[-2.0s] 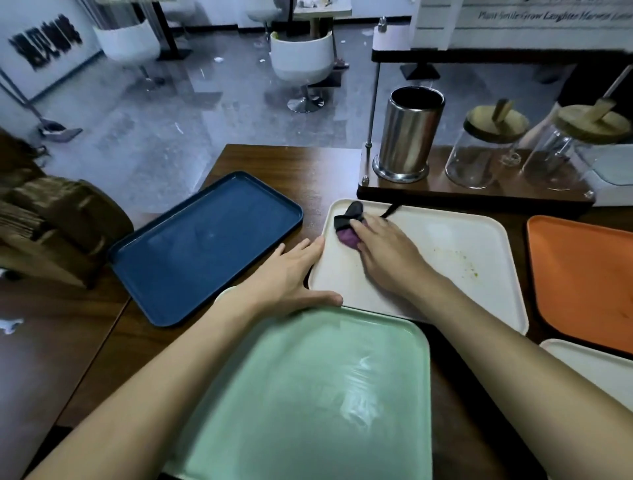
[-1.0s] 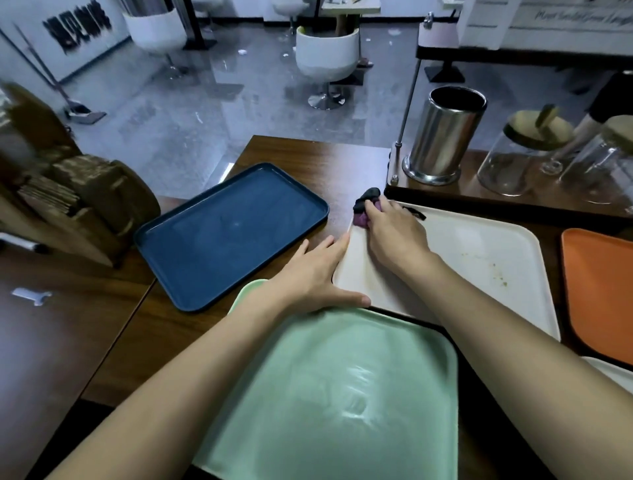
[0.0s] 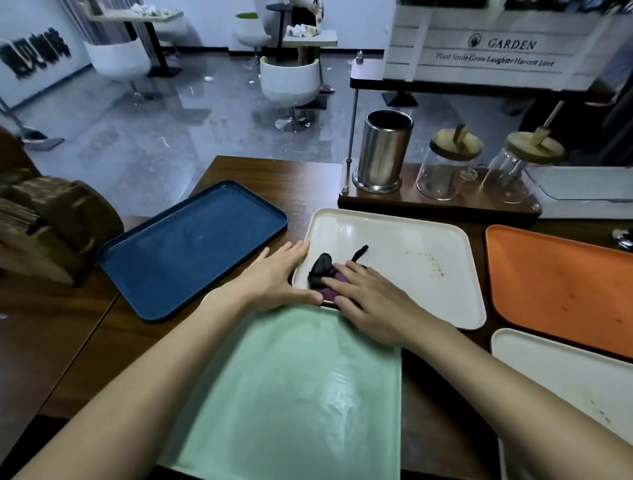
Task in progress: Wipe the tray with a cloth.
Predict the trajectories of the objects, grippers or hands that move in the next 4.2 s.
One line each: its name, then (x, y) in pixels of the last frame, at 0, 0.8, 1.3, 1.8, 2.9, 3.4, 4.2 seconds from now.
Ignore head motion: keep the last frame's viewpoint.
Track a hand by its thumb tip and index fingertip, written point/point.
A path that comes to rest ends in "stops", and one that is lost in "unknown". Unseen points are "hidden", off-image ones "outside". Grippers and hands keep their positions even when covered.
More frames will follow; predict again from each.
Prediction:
purple and black cloth: (328, 278) (313, 269) (382, 271) (427, 272) (436, 239) (352, 218) (409, 221)
left hand: (324, 298)/(308, 238) (322, 293)/(308, 240) (323, 297)/(308, 236) (333, 289)/(325, 242) (331, 288)/(312, 231) stops
right hand: (337, 292)/(322, 274) (321, 280)/(309, 263) (384, 285)/(380, 263) (423, 287)/(428, 264) (409, 246)/(441, 232) (334, 226)/(352, 209) (396, 231)/(413, 216)

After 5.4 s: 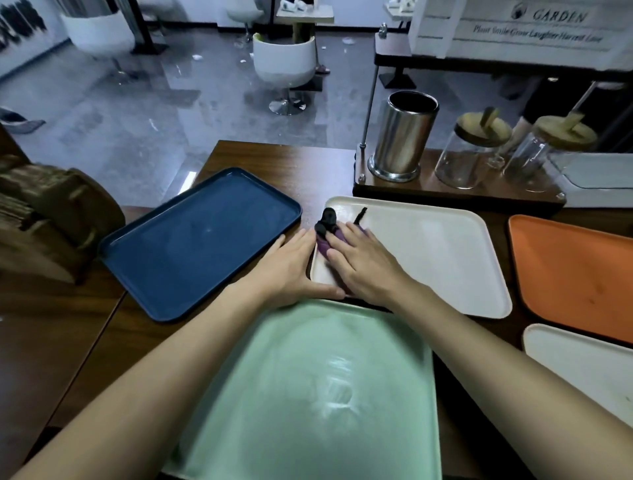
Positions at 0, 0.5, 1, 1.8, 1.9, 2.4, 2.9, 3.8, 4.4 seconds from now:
purple and black cloth: (329, 232) (351, 270) (450, 256) (342, 208) (342, 208) (451, 221) (444, 260) (341, 256) (340, 210)
right hand: (331, 245)/(323, 229) (363, 282)/(347, 263) (437, 272)/(451, 250) (330, 222)/(341, 203) (333, 223)/(343, 203) (440, 232)/(457, 216) (426, 275)/(448, 254) (349, 272)/(340, 244) (342, 224)/(339, 205)

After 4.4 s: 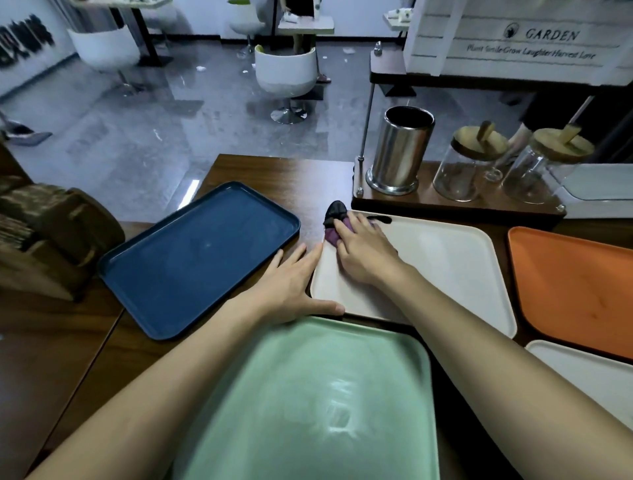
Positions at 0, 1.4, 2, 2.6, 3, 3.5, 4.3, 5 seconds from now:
purple and black cloth: (337, 224) outside (586, 296) (540, 256) (528, 241) (537, 291) (555, 309) (596, 316)
left hand: (345, 309)/(324, 237) (589, 336)/(551, 268) (579, 334)/(518, 267) (566, 335)/(520, 264) (562, 334)/(518, 265) (568, 335)/(514, 259) (566, 336)/(518, 264) (560, 335)/(518, 266)
right hand: (340, 238)/(337, 218) outside (603, 317)/(579, 285) (554, 272)/(536, 246) (540, 257)/(524, 229) (554, 308)/(526, 282) (583, 328)/(543, 306) (622, 332)/(584, 305)

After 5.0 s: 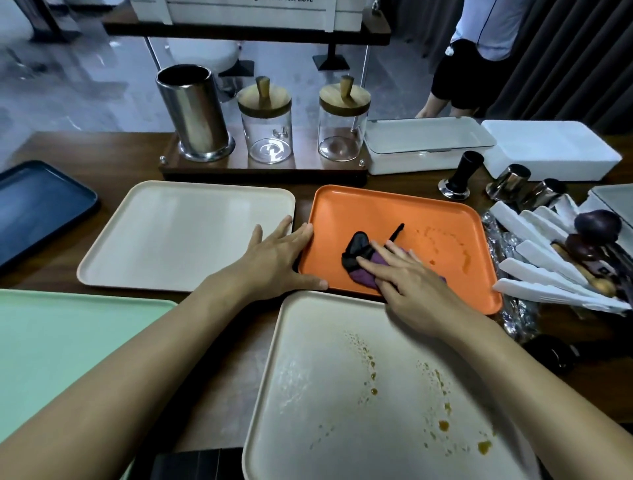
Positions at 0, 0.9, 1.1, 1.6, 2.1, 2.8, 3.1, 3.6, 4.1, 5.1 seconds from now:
purple and black cloth: (364, 261) (326, 223) (321, 251) (367, 266) (422, 269) (356, 260) (347, 259) (416, 266) (439, 243) (355, 201)
left hand: (328, 283)/(311, 223) (329, 283)/(312, 225) (329, 281)/(312, 224) (328, 283)/(312, 222) (336, 284)/(329, 225) (345, 283)/(341, 233) (352, 286)/(339, 233) (355, 286)/(340, 230) (345, 283)/(339, 229) (346, 282)/(340, 228)
right hand: (381, 274)/(357, 252) (332, 241)/(320, 219) (334, 268)/(314, 244) (387, 279)/(361, 259) (440, 285)/(414, 261) (367, 274)/(345, 250) (359, 272)/(338, 248) (428, 283)/(409, 253) (446, 262)/(441, 231) (361, 217)/(353, 194)

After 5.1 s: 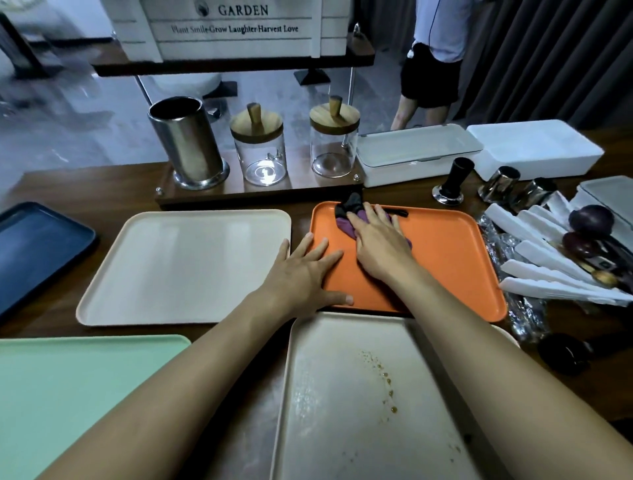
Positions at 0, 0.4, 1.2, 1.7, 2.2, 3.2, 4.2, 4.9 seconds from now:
purple and black cloth: (352, 216) (432, 218) (375, 264) (448, 257) (441, 225) (439, 221) (341, 275) (435, 220)
left hand: (352, 298)/(341, 244) (352, 297)/(340, 244) (353, 296)/(340, 245) (351, 295)/(341, 245) (353, 299)/(339, 245) (326, 301)/(309, 234) (329, 303)/(326, 240) (324, 300)/(324, 253)
right hand: (360, 231)/(350, 208) (437, 234)/(432, 212) (388, 281)/(375, 253) (454, 286)/(453, 246) (442, 251)/(444, 219) (438, 244)/(438, 210) (360, 289)/(335, 264) (433, 233)/(437, 211)

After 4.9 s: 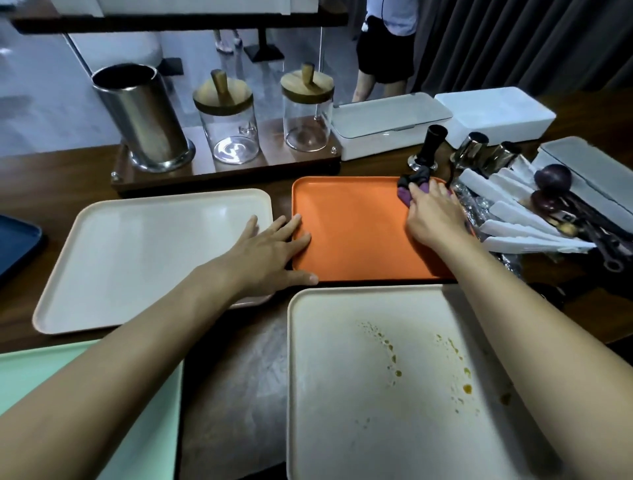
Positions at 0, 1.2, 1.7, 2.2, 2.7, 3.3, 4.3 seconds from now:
purple and black cloth: (414, 188) (351, 358) (327, 364) (317, 448) (304, 360) (314, 411) (405, 325)
left hand: (317, 276)/(310, 229) outside/(291, 389) outside/(278, 381) outside/(269, 380) (355, 472)/(275, 380) outside/(267, 381) outside/(292, 381)
right hand: (414, 201)/(415, 180) (373, 369)/(339, 347) (344, 382)/(312, 352) (348, 469)/(300, 456) (328, 363)/(289, 344) (329, 433)/(289, 407) (419, 348)/(393, 313)

